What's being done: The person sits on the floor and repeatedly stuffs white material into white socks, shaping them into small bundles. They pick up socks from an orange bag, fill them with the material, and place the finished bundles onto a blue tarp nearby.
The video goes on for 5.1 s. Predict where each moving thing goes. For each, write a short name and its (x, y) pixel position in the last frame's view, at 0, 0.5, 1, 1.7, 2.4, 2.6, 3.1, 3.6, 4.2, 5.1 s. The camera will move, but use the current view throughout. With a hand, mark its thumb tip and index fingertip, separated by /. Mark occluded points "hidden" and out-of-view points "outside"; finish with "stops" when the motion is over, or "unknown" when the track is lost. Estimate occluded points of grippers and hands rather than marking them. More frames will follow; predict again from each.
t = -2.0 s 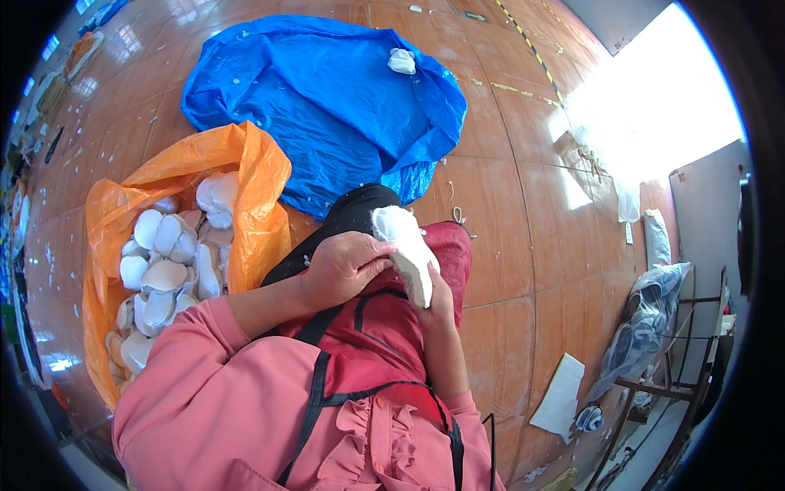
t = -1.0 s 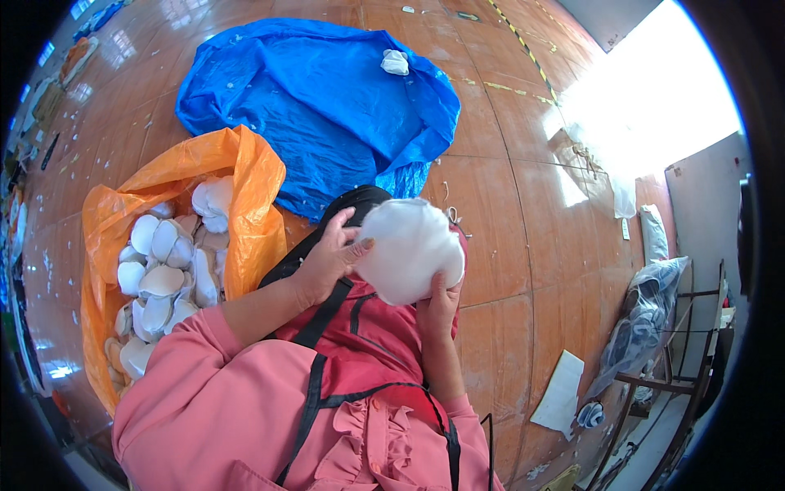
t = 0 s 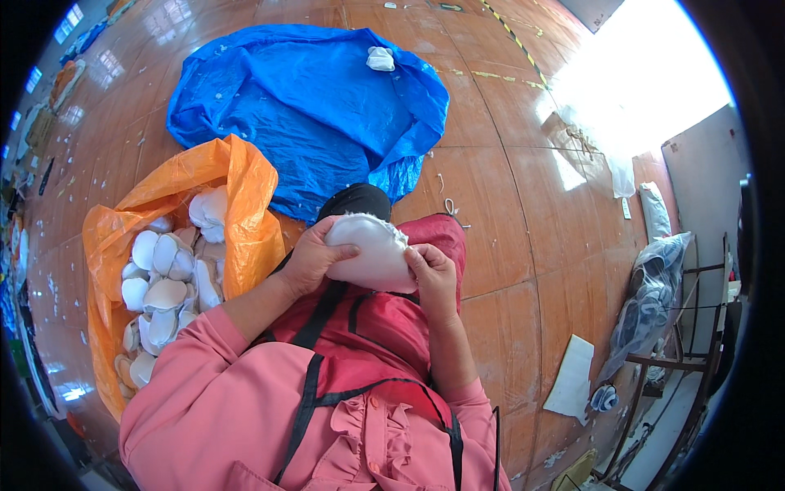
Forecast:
white padded fabric sock: (372, 253) (368, 259) (374, 265) (402, 226) (411, 233) (412, 246) (404, 242) (388, 253) (383, 244) (392, 271)
left hand: (358, 250)/(356, 223) (354, 246)/(355, 223) (368, 259)/(366, 231) (407, 275)/(416, 255) (409, 281)/(415, 273) (405, 289)/(403, 286) (392, 275)/(384, 270) (361, 270)/(361, 265) (398, 254)/(397, 232) (382, 285)/(401, 240)
right hand: (407, 251)/(403, 253) (408, 256)/(403, 253) (396, 274)/(391, 268) (409, 248)/(405, 235) (401, 265)/(400, 263) (403, 276)/(404, 274) (396, 266)/(391, 264) (398, 272)/(423, 240) (384, 273)/(397, 238) (397, 308)/(406, 267)

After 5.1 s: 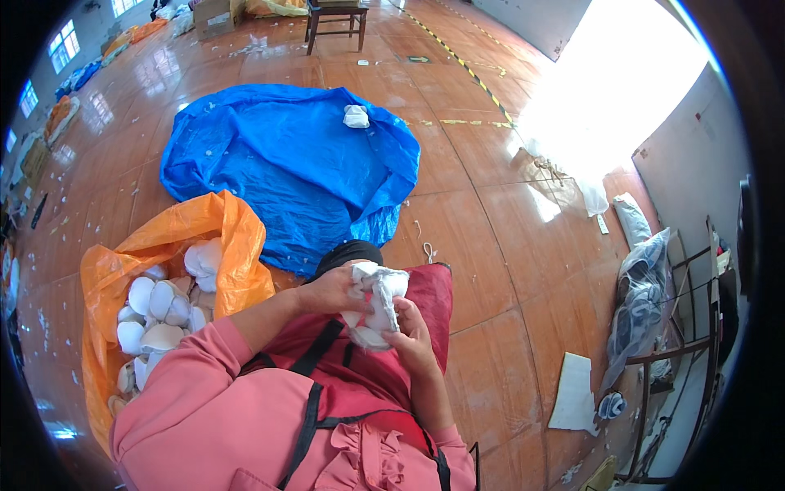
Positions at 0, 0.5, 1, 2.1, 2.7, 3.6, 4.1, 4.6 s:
white padded fabric sock: (377, 303) (373, 307) (365, 298) (353, 351) (359, 339) (349, 340) (334, 346) (328, 343)
left hand: (369, 317)/(382, 276) (363, 323)/(380, 288) (361, 303)/(371, 288) (358, 349)/(368, 348) (374, 328)/(387, 322) (384, 319)/(381, 330) (350, 343)/(363, 330) (355, 314)/(358, 317)
right hand: (384, 336)/(389, 300) (384, 342)/(389, 307) (402, 332)/(401, 312) (384, 317)/(383, 327) (410, 345)/(379, 332) (370, 351)/(362, 325) (371, 345)/(356, 337) (352, 331)/(355, 324)

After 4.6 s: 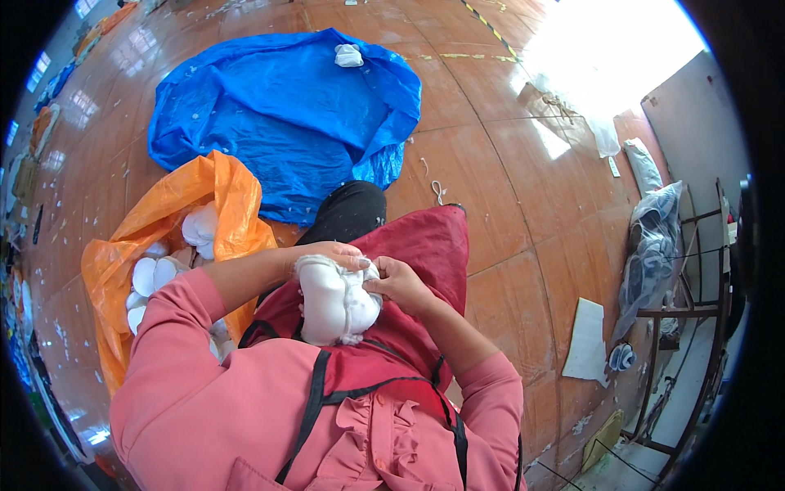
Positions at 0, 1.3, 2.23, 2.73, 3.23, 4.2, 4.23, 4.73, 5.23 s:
white padded fabric sock: (337, 301) (347, 305) (345, 309) (338, 310) (371, 244) (377, 295) (376, 294) (373, 289) (379, 303)
left hand: (364, 267)/(368, 269) (356, 290)/(368, 272) (363, 311)/(362, 271) (352, 325)/(341, 297) (373, 259)/(378, 232) (360, 333)/(392, 286) (360, 332)/(391, 286) (369, 322)/(388, 276) (359, 333)/(397, 295)
right hand: (362, 286)/(365, 277) (381, 266)/(372, 262) (383, 268)/(387, 270) (364, 271)/(371, 266) (415, 245)/(416, 227) (398, 277)/(406, 271) (397, 277)/(405, 272) (406, 272)/(408, 268) (417, 266)/(390, 259)

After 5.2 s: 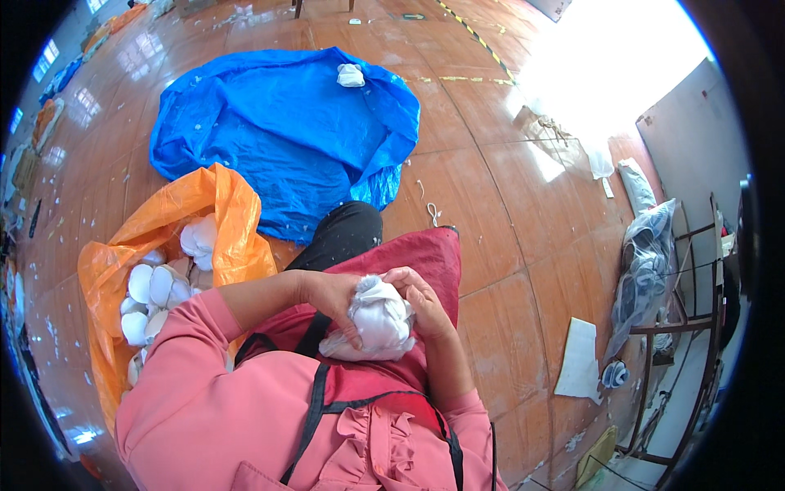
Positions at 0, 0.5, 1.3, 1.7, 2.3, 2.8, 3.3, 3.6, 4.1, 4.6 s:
white padded fabric sock: (374, 320) (369, 336) (367, 338) (365, 339) (369, 343) (372, 334) (371, 325) (371, 328) (371, 330) (368, 324)
left hand: (354, 349)/(391, 314) (345, 358)/(376, 338) (337, 359)/(370, 339) (335, 359)/(367, 340) (341, 362)/(376, 339) (352, 351)/(378, 323) (369, 329)/(385, 304) (372, 337)/(386, 299) (371, 338)/(378, 317) (365, 321)/(366, 313)
right hand: (412, 286)/(386, 278) (387, 300)/(385, 313) (401, 323)/(379, 325) (397, 321)/(373, 326) (397, 313)/(378, 320) (404, 344)/(382, 311) (383, 331)/(369, 300) (375, 318)/(369, 296) (380, 331)/(376, 310) (364, 335)/(372, 309)

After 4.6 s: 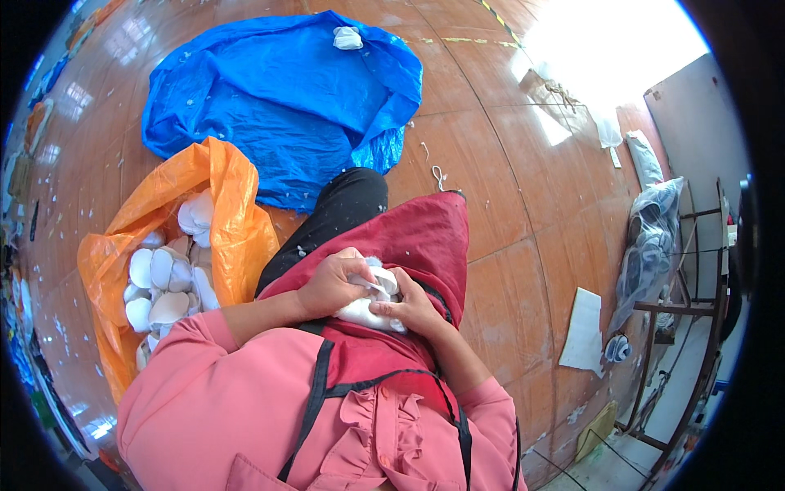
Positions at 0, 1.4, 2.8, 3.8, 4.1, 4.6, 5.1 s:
white padded fabric sock: (374, 297) (384, 300) (373, 271) (375, 296) (370, 297) (366, 294) (379, 279)
left hand: (371, 294)/(372, 286) (369, 316)/(397, 301) (357, 280)/(375, 264) (356, 304)/(381, 283) (353, 305)/(373, 281) (345, 302)/(368, 283) (362, 286)/(372, 263)
right hand: (370, 309)/(377, 280) (377, 295)/(390, 274) (388, 298)/(388, 252) (379, 319)/(384, 272) (375, 317)/(380, 278) (371, 305)/(372, 272) (377, 288)/(385, 259)

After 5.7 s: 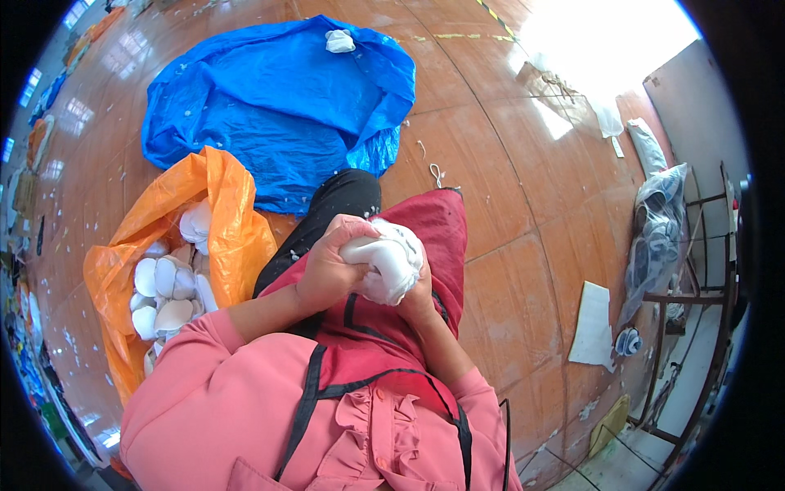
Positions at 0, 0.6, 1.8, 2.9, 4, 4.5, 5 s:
white padded fabric sock: (385, 260) (382, 273) (367, 279) (366, 275) (364, 276) (365, 277) (358, 273)
left hand: (373, 269)/(375, 238) (375, 281)/(376, 261) (359, 282)/(357, 273) (350, 272)/(354, 264) (346, 273)/(350, 258) (349, 275)/(354, 270) (351, 315)/(358, 320)
right hand: (383, 267)/(392, 233) (377, 276)/(385, 244) (374, 284)/(374, 260) (363, 284)/(374, 262) (360, 285)/(372, 268) (362, 286)/(374, 269) (366, 290)/(387, 276)

